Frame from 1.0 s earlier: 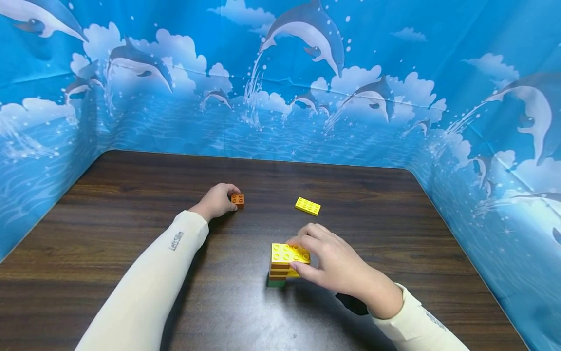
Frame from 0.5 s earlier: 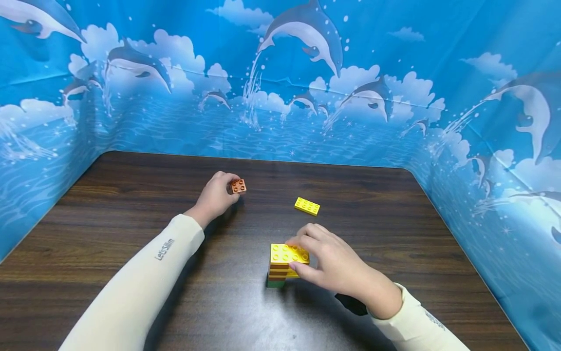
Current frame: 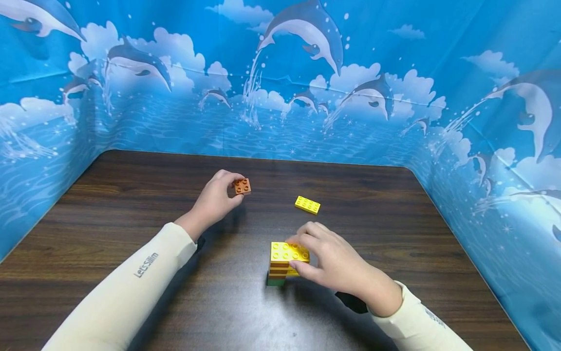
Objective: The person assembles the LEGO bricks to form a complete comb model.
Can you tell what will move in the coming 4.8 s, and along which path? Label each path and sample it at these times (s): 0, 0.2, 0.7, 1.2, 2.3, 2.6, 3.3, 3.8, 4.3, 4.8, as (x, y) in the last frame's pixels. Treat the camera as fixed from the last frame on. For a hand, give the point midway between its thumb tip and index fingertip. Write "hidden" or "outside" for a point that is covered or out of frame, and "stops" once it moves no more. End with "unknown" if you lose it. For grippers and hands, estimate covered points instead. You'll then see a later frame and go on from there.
orange square LEGO brick: (242, 186) (244, 189) (250, 196) (258, 206) (275, 242) (277, 245) (279, 247) stops
left hand: (237, 187) (240, 190) (246, 197) (253, 208) (271, 245) (273, 247) (276, 249) stops

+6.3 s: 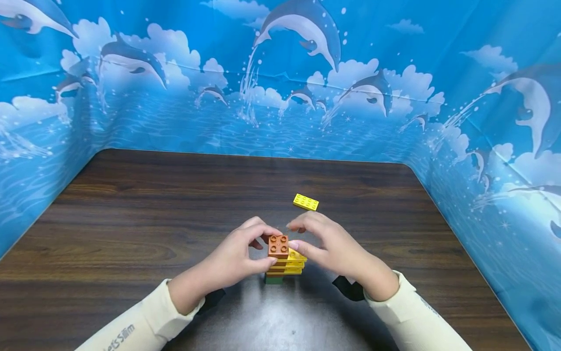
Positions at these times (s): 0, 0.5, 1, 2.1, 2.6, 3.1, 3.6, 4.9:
flat yellow LEGO plate: (306, 202) (306, 202) (306, 202) (304, 202) (305, 202) (303, 205) (298, 207) (300, 219)
right hand: (282, 238) (286, 208) (293, 198) (298, 203) (299, 202) (297, 205) (292, 207) (293, 220)

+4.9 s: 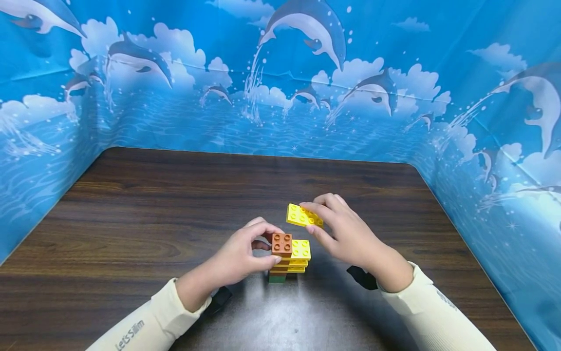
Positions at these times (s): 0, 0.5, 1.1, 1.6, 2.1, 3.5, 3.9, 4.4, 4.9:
flat yellow LEGO plate: (304, 216) (300, 230) (296, 239) stops
right hand: (296, 219) (291, 232) (287, 241) stops

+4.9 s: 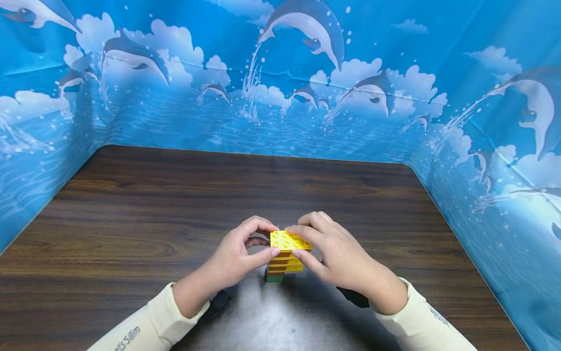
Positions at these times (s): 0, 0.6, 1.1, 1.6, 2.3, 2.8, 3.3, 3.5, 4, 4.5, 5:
orange square LEGO brick: (281, 253) (281, 253) (281, 253) (281, 253) (280, 256) (280, 255) (278, 238) (278, 226) (275, 204) (273, 198) (271, 197)
flat yellow LEGO plate: (290, 240) (290, 240) (290, 241) (290, 241) (290, 242) (290, 240) (288, 224) (287, 212) (284, 195) (279, 190) (278, 190)
green, orange and yellow LEGO comb assembly: (281, 264) (281, 264) (281, 264) (281, 264) (282, 266) (281, 265) (281, 257) (280, 248) (278, 234) (275, 229) (274, 226)
left hand: (273, 241) (273, 241) (267, 244) (265, 253) (268, 257) (268, 257) (266, 246) (265, 238) (261, 222) (260, 216) (258, 215)
right hand: (282, 244) (283, 243) (294, 239) (301, 247) (293, 255) (291, 256) (290, 246) (289, 238) (287, 223) (283, 218) (279, 220)

